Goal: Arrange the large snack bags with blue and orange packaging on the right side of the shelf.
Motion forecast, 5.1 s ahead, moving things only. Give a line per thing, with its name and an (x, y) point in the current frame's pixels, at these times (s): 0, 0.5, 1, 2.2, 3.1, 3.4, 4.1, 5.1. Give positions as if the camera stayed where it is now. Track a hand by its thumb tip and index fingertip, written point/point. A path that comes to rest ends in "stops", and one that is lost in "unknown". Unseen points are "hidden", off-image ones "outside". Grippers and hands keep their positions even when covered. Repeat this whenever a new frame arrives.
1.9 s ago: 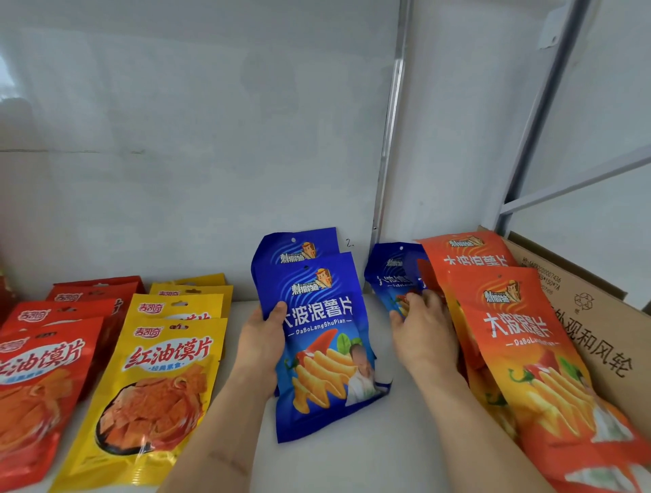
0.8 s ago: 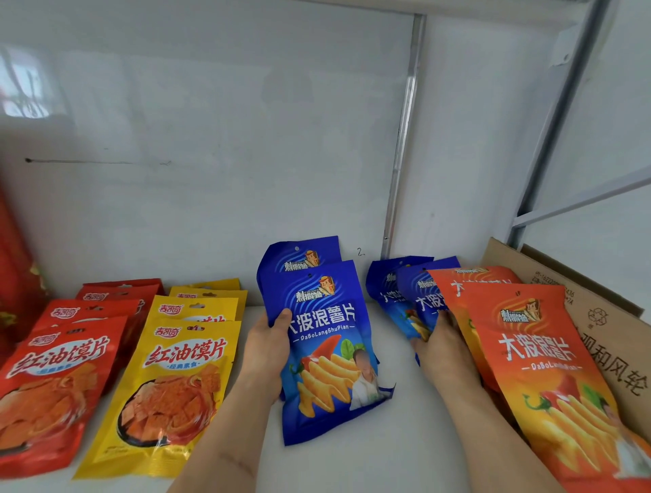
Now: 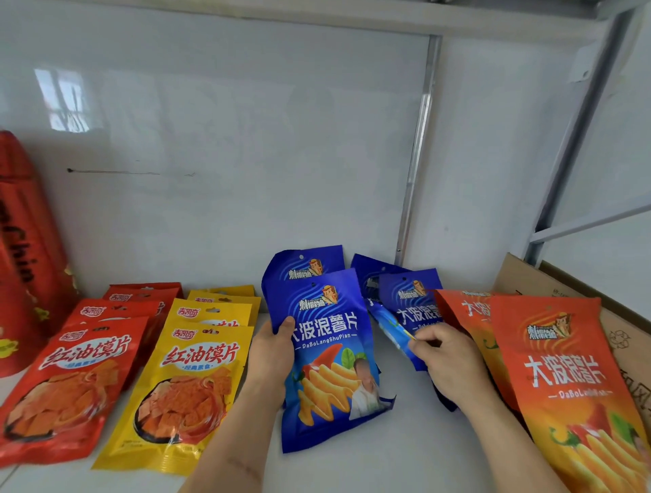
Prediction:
pair of blue chip bags: (325, 356) (315, 350) (314, 349) (301, 278) (293, 271) (288, 268) (276, 261) (297, 258)
blue chip bag: (419, 317) (416, 330) (408, 350) (351, 375) (339, 376) (331, 373) (324, 358) (307, 283)
blue chip bag: (374, 290) (374, 290) (374, 290) (374, 290) (388, 316) (386, 319) (413, 286) (350, 384)
left hand: (290, 313)/(290, 319) (285, 301)/(284, 305) (282, 304)/(281, 311) (282, 286)/(295, 301) (278, 299)/(281, 303) (273, 294)/(273, 298) (262, 291)/(262, 294) (292, 299)/(281, 296)
right hand: (413, 342)/(413, 346) (425, 330)/(432, 316) (409, 335)/(430, 335) (357, 346)/(361, 342) (378, 320)/(405, 331) (395, 322)/(399, 334) (419, 283)/(425, 286) (346, 361)/(368, 326)

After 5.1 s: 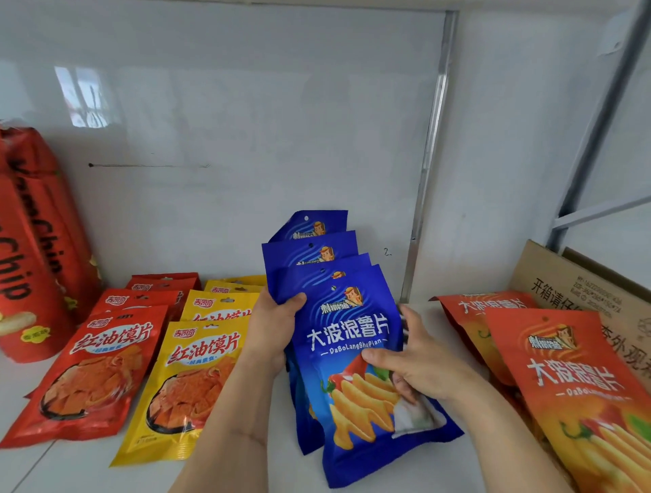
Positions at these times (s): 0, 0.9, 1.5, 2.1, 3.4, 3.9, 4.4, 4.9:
pair of blue chip bags: (310, 247) (319, 264) (333, 261) (323, 259) stops
blue chip bag: (320, 272) (333, 287) (356, 282) (327, 283) stops
blue chip bag: (364, 371) (340, 369) (351, 386) (333, 392) stops
orange chip bag: (575, 396) (575, 396) (575, 396) (555, 397) (504, 368) (458, 353) (427, 315) (373, 282)
orange chip bag: (478, 315) (478, 315) (478, 315) (478, 315) (457, 278) (412, 273) (378, 233) (308, 218)
left hand: (305, 287)/(295, 285) (311, 294)/(286, 290) (336, 267)/(300, 239) (467, 320)/(464, 334) (463, 301)/(462, 305) (421, 302)/(428, 301) (386, 275)/(391, 271) (333, 264)/(337, 256)
right hand: (360, 348)/(381, 313) (341, 342)/(366, 325) (413, 341)/(422, 320) (598, 409)/(630, 387) (544, 351)/(555, 337) (582, 409)/(613, 418) (611, 384)/(619, 394) (613, 392)/(613, 393)

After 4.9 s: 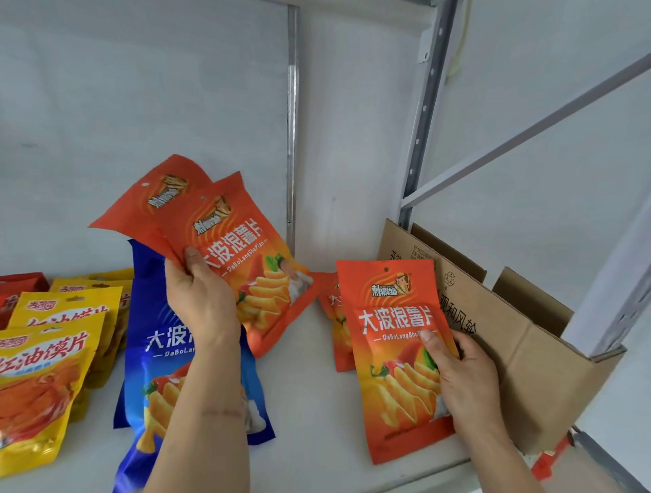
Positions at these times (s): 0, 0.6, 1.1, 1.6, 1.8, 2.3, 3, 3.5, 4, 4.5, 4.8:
orange chip bag: (242, 264) (305, 250) (307, 252) (293, 248) (291, 247) (291, 233) (303, 221) (329, 230) (326, 256) (345, 251) (345, 251)
orange chip bag: (153, 201) (279, 223) (281, 227) (269, 221) (267, 220) (260, 205) (275, 196) (308, 206) (304, 234) (320, 231) (320, 231)
orange chip bag: (400, 356) (342, 359) (344, 358) (334, 346) (332, 344) (344, 324) (336, 251) (369, 252) (360, 275) (371, 273) (374, 269)
orange chip bag: (334, 315) (334, 315) (334, 315) (377, 300) (378, 296) (404, 237) (372, 348) (379, 352) (365, 362) (365, 357) (365, 355)
left hand: (184, 247)/(193, 240) (271, 266)/(283, 265) (296, 270)/(291, 269) (276, 268)/(275, 265) (273, 267)/(272, 265) (269, 254)/(270, 250) (285, 244)/(288, 241) (308, 249)/(314, 257) (293, 254)/(297, 284) (329, 303)/(321, 302) (326, 293)/(307, 303)
right hand: (420, 331)/(423, 332) (360, 323)/(370, 331) (357, 323)/(366, 330) (377, 307)/(399, 306) (363, 308)/(387, 304) (407, 249)/(427, 236) (382, 324)/(385, 325) (382, 324)/(389, 338) (373, 331)/(385, 340) (375, 318)/(396, 316) (382, 318)/(399, 319)

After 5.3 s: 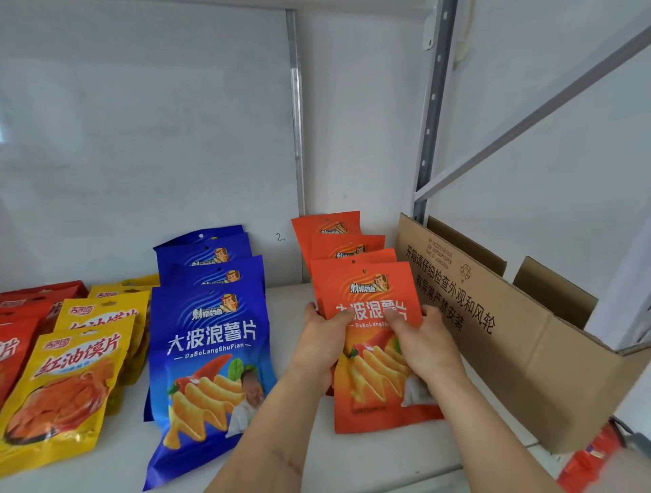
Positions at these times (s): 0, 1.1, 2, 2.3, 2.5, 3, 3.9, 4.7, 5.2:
pair of blue chip bags: (204, 249) (204, 249) (204, 249) (204, 249) (204, 249) (204, 249) (210, 252) (258, 243) (255, 242)
blue chip bag: (216, 273) (216, 273) (216, 273) (216, 273) (216, 273) (216, 273) (227, 274) (263, 265) (259, 264)
blue chip bag: (211, 376) (211, 376) (211, 376) (211, 376) (211, 376) (211, 376) (221, 370) (256, 360) (257, 352)
orange chip bag: (348, 246) (353, 245) (352, 242) (356, 241) stops
orange chip bag: (329, 226) (350, 225) stops
orange chip bag: (376, 346) (381, 346) (383, 351) (378, 348) (378, 349) (382, 345) (391, 342) stops
left hand: (353, 307)/(331, 305) (348, 275)/(336, 274) (358, 296)/(338, 297) (357, 303)/(327, 289) (356, 307)/(327, 291) (349, 295)/(327, 288) (194, 283)/(183, 307) (227, 296)/(211, 296) (240, 315)/(225, 307)
right hand: (388, 306)/(410, 306) (385, 276)/(396, 277) (387, 307)/(404, 295) (389, 303)/(411, 297) (386, 306)/(405, 301) (390, 299)/(419, 298) (208, 367)/(268, 329) (237, 360)/(292, 327) (242, 358)/(293, 324)

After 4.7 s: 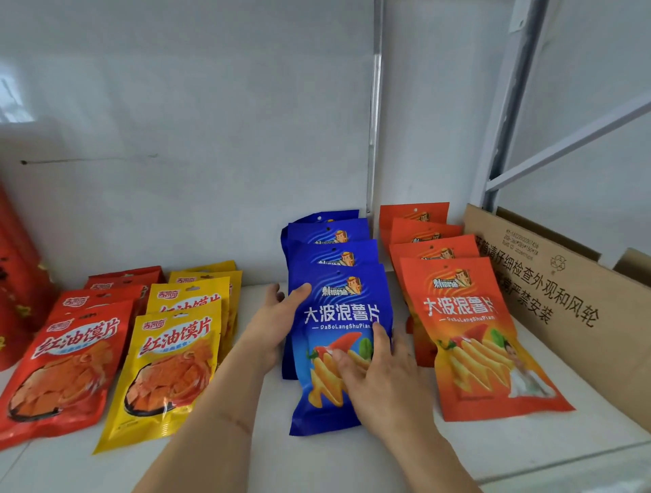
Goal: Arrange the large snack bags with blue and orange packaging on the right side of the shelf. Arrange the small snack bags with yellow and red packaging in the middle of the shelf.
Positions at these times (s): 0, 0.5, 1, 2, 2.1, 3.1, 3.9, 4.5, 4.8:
stack of small yellow snack bags: (171, 361) (171, 361) (171, 361) (200, 354) (199, 354) (223, 342) (233, 340) stops
stack of small red snack bags: (69, 364) (69, 364) (69, 364) (69, 364) (69, 364) (69, 364) (85, 364) (98, 359) (112, 357)
left hand: (311, 282)/(286, 283) (323, 302)/(305, 294) (272, 285)/(252, 273) (191, 324)/(160, 312) (196, 315)/(163, 307) (216, 308)/(210, 299) (70, 324)/(50, 309) (86, 315)/(81, 307) (97, 315)/(101, 307)
right hand: (336, 345)/(377, 314) (337, 343)/(376, 312) (342, 346)/(379, 324) (197, 350)/(225, 327) (196, 347)/(224, 326) (217, 350)/(251, 328) (67, 361)/(111, 320) (83, 353)/(133, 326) (84, 351)/(138, 326)

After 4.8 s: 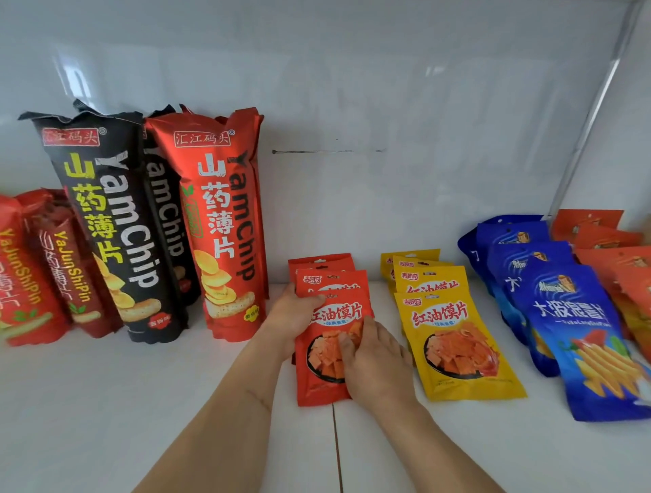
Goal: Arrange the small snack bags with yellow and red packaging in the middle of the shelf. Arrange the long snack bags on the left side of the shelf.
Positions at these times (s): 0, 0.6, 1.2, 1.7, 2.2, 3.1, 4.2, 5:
stack of small red snack bags: (331, 335) (338, 331) (334, 324) (348, 329) stops
long red YamChip bag: (219, 226) (219, 226) (219, 226) (223, 227) (234, 226) (236, 221) (155, 204) (155, 204)
long black YamChip bag: (117, 226) (117, 226) (117, 226) (116, 227) (127, 225) (114, 225) (24, 215) (24, 215)
left hand: (327, 295)/(316, 288) (330, 286)/(319, 274) (266, 328)/(260, 321) (145, 306)/(76, 291) (174, 310)/(108, 288) (180, 313)/(108, 292) outside outside
right hand: (345, 327)/(368, 309) (349, 328)/(373, 310) (320, 333)/(341, 306) (184, 271)/(253, 228) (182, 267)/(268, 235) (194, 274)/(254, 245) outside/(43, 223) (55, 234)/(47, 218)

